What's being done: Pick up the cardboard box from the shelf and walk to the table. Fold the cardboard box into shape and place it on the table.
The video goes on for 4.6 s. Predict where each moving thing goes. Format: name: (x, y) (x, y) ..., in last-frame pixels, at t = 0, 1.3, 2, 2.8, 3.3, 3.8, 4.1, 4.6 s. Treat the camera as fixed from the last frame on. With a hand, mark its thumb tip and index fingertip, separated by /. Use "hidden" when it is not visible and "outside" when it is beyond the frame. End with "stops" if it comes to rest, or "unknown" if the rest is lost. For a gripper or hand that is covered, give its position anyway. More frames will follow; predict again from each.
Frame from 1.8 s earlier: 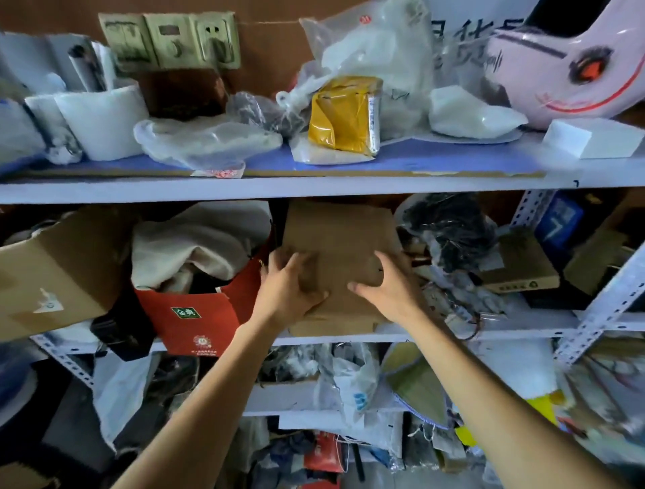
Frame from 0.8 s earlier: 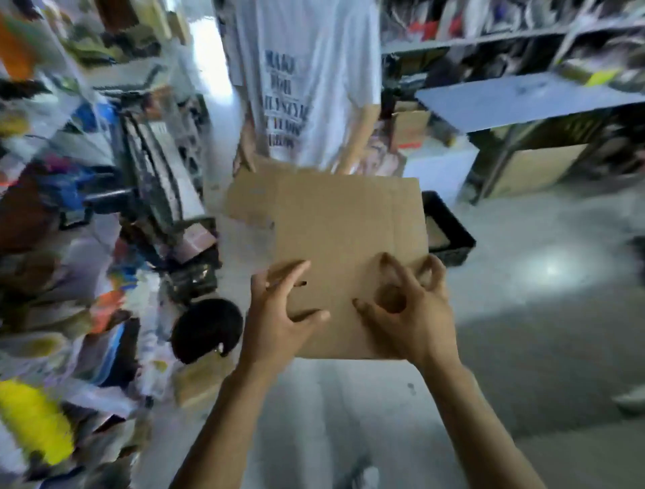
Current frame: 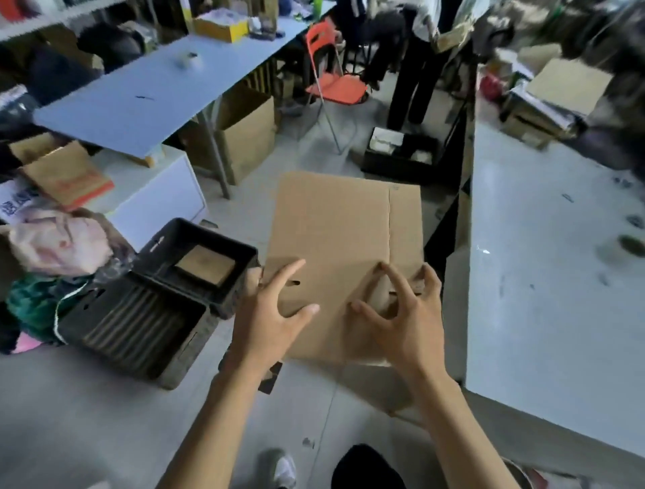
small brown cardboard box: (345, 268) (508, 121) (583, 139) (580, 137) (579, 141) (570, 149) (568, 148) (571, 158)
left hand: (316, 307)/(304, 260) (489, 111)/(498, 89) (631, 109)/outside (602, 102)/(602, 112) (594, 107)/(613, 113) (576, 117)/(593, 129) (576, 120)/(593, 129) (572, 137)/(608, 123)
right hand: (353, 304)/(381, 262) (514, 116)/(554, 111) (579, 137)/(632, 122) (579, 134)/(621, 127) (571, 136)/(622, 129) (579, 137)/(605, 142) (584, 133)/(610, 135) (580, 151)/(626, 151)

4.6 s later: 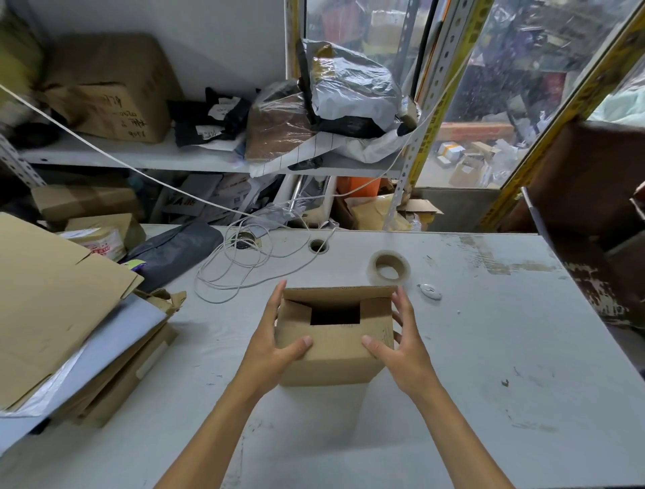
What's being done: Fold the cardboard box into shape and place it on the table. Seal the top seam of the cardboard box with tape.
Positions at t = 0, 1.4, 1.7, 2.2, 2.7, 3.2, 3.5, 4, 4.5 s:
small brown cardboard box: (335, 334) (342, 292) (329, 304) (325, 309) stops
roll of clear packing tape: (389, 269) (378, 231) (335, 252) (336, 252) (335, 273) (328, 271) (337, 270) (330, 272) (346, 269)
left hand: (312, 339)/(286, 282) (334, 303)/(327, 276) (329, 300)/(317, 264) (306, 248)/(309, 248) (294, 261)/(296, 268) (286, 274)/(289, 280) (266, 293)/(271, 298) (263, 301)/(264, 305) (271, 281)/(272, 286)
right hand: (362, 334)/(397, 285) (379, 245)/(378, 235) (339, 279)/(335, 264) (340, 277)/(331, 260) (329, 279)/(352, 234) (327, 278)/(339, 251) (345, 260)/(349, 246) (339, 268)/(351, 263) (357, 271)/(366, 264)

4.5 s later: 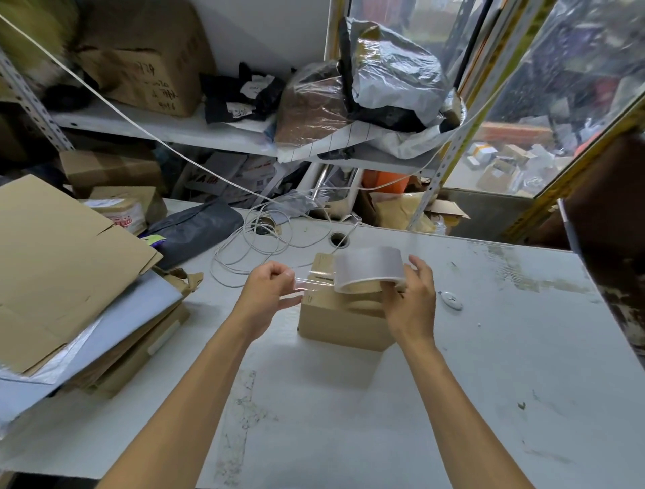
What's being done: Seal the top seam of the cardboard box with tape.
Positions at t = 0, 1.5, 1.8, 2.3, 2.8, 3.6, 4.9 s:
small brown cardboard box: (347, 308) (347, 308) (347, 308) (347, 308) (354, 311) (365, 314) (360, 315)
roll of clear packing tape: (369, 269) (378, 271) (378, 271) (378, 272) (375, 271) (400, 271) (411, 280)
left hand: (291, 274)/(293, 280) (303, 290)/(307, 296) (303, 291)/(307, 299) (308, 291)/(312, 287) (341, 339)/(321, 278) (344, 332)/(329, 272) (356, 343)/(353, 272)
right hand: (383, 274)/(392, 267) (400, 272)/(403, 287) (399, 274)/(403, 286) (397, 272)/(403, 286) (391, 274)/(399, 291) (416, 276)/(429, 251) (412, 285)/(426, 283)

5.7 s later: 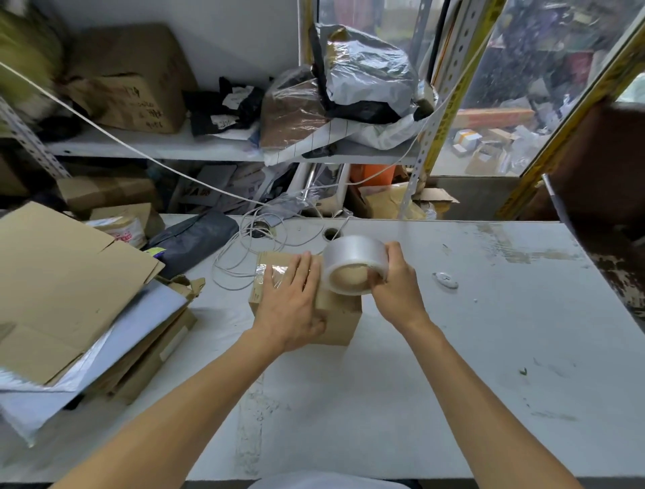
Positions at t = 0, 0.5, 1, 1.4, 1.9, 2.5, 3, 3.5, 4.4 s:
small brown cardboard box: (306, 298) (305, 299) (305, 296) (306, 295) (305, 296) (305, 295) (308, 290) (326, 277) (334, 279)
roll of clear packing tape: (355, 264) (385, 271) (382, 268) (390, 274) (390, 274) (387, 288) (383, 296) (411, 279) (411, 279)
small white oval cutter: (445, 280) (445, 280) (445, 280) (445, 280) (445, 280) (445, 280) (445, 280) (448, 269) (394, 268)
left hand: (327, 315)/(315, 255) (331, 316)/(331, 256) (345, 317)/(342, 256) (345, 313)/(344, 256) (346, 314)/(344, 255) (351, 321)/(356, 262) (370, 309)/(355, 251) (383, 302)/(363, 247) (385, 298)/(370, 239)
right hand: (371, 269)/(376, 254) (396, 277)/(408, 253) (365, 280)/(369, 274) (379, 283)/(380, 276) (381, 285)/(386, 279) (380, 292)/(376, 270) (371, 306)/(365, 288) (448, 261)/(450, 257) (398, 263)/(395, 262)

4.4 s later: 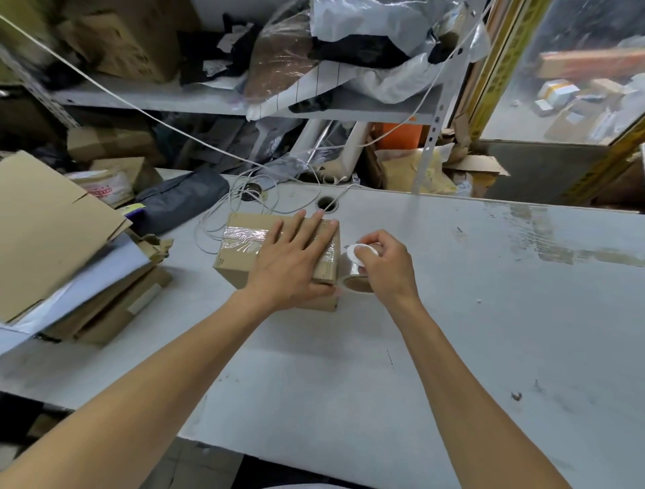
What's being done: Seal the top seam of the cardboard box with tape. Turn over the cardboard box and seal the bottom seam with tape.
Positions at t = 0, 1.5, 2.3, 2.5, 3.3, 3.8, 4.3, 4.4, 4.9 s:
roll of clear packing tape: (359, 272) (359, 272) (359, 272) (359, 272) (359, 272) (392, 267) (397, 284) (395, 302) (395, 302)
small white oval cutter: (359, 254) (362, 263) (362, 254) (358, 259) (380, 242) (407, 234) (399, 277) (390, 301) (444, 318)
right hand: (358, 249)/(356, 248) (363, 254)/(361, 255) (369, 243)/(367, 245) (362, 251)/(361, 251) (391, 239)/(390, 239) (420, 228)/(417, 227) (404, 271)/(407, 271) (393, 294)/(396, 296) (430, 311)/(439, 312)

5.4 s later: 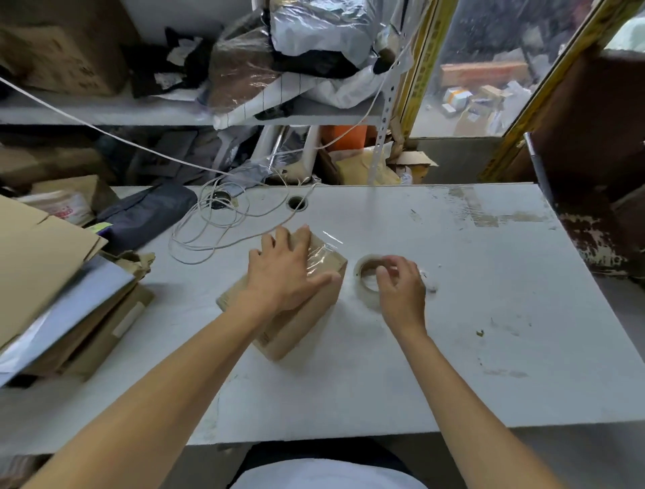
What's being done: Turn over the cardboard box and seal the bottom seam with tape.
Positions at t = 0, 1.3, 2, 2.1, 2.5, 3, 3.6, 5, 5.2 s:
small brown cardboard box: (285, 296) (298, 319) (317, 332) (318, 332) (318, 333) stops
roll of clear packing tape: (375, 279) (375, 279) (374, 273) (371, 262) (357, 241) (345, 257) (372, 262) (370, 283) (372, 283)
left hand: (336, 273)/(305, 226) (307, 269)/(302, 257) (323, 287)/(311, 265) (326, 276)/(309, 248) (345, 244)/(334, 217) (314, 245)/(311, 250) (287, 254)/(286, 262) (299, 281)/(279, 263) (296, 281)/(281, 265)
right hand: (383, 269)/(379, 261) (304, 256)/(309, 260) (384, 293)/(373, 288) (377, 275)/(373, 276) (364, 268)/(358, 252) (349, 255)/(343, 243) (346, 276)/(354, 246) (338, 264)/(351, 268) (375, 263)/(370, 271)

